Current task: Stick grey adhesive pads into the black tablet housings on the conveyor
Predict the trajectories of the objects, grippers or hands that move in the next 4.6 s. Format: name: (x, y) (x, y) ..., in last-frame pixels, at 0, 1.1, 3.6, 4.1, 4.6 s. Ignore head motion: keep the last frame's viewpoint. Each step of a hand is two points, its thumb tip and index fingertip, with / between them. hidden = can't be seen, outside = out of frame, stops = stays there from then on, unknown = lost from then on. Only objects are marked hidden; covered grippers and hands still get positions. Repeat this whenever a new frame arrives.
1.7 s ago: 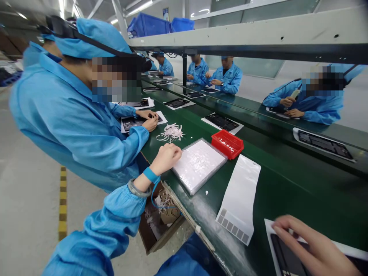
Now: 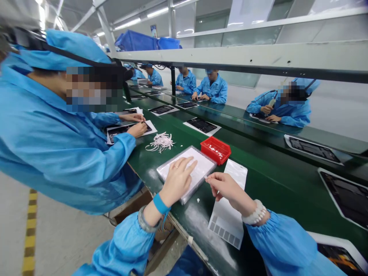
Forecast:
black tablet housing on white liner: (336, 259) outside (247, 147) stops
black tablet housing on white liner: (348, 197) (348, 197) (305, 175) (309, 209) (317, 273)
left hand: (190, 170)/(197, 162) outside unknown
right hand: (207, 179)/(209, 185) outside (327, 171)/(329, 170) unknown

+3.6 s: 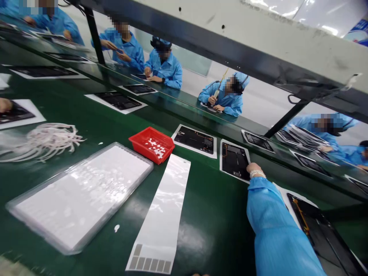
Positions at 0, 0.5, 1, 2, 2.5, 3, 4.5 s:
black tablet housing on white liner: (235, 160) (236, 192) (238, 256) stops
white backing strip with grey pads: (164, 213) (164, 213) (164, 213) (171, 202) (172, 196) stops
small grey adhesive pad: hidden hidden hidden (219, 243) (207, 258) (208, 259) (209, 262)

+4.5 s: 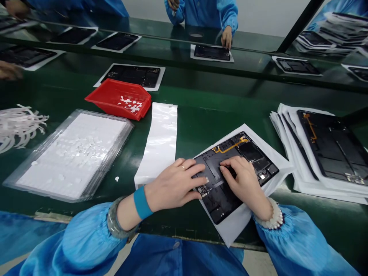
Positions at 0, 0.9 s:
left hand: (201, 194)/(204, 185) (182, 185)/(183, 164)

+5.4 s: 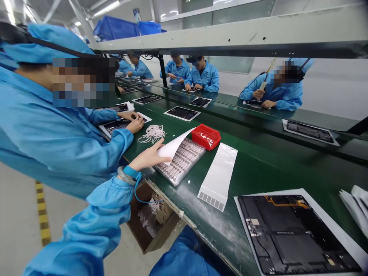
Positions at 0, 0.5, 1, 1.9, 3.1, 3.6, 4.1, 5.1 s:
black tablet housing on white liner: hidden hidden hidden hidden outside outside outside (296, 226)
white cover sheet with brown back: (174, 146) (148, 135) (170, 147) (127, 217) hidden hidden hidden hidden
left hand: (172, 159)/(165, 140) (137, 148)/(145, 143) (148, 164)/(160, 158) (99, 237)/(104, 228) unknown

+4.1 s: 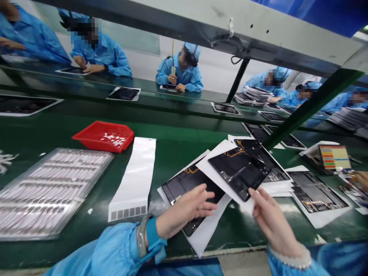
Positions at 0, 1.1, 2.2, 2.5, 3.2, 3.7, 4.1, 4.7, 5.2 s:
black tablet housing on white liner: (239, 170) (203, 186) stops
white backing strip with grey pads: (136, 178) (142, 173) (135, 173) (136, 173) (134, 178) stops
small grey adhesive pad: hidden hidden (146, 204) (142, 206) (184, 199) stops
left hand: (208, 194)/(210, 188) (144, 215)/(143, 206) (142, 205)/(139, 212) (147, 209)/(139, 210) (173, 211)/(180, 206) (173, 211)/(179, 206) (178, 214)/(183, 201) (178, 213)/(183, 202) (182, 212)/(184, 203)

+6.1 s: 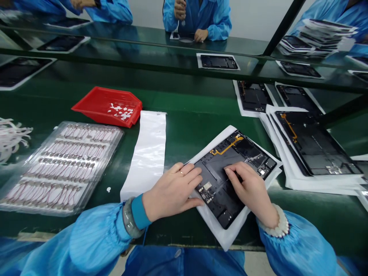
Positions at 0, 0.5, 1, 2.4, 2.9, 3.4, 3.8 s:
black tablet housing on white liner: (255, 97) (255, 97) (255, 97) (225, 86) (228, 171) (211, 190) (211, 190)
left hand: (204, 202)/(200, 182) (204, 202)/(204, 187) (205, 200)/(207, 187) (206, 202)/(206, 183) (191, 246)/(199, 210) (149, 204)/(151, 189) (156, 195)/(151, 194)
right hand: (228, 171)/(226, 175) (228, 171)/(227, 175) (227, 171)/(226, 175) (240, 85)/(243, 84) (260, 186)/(255, 174) unknown

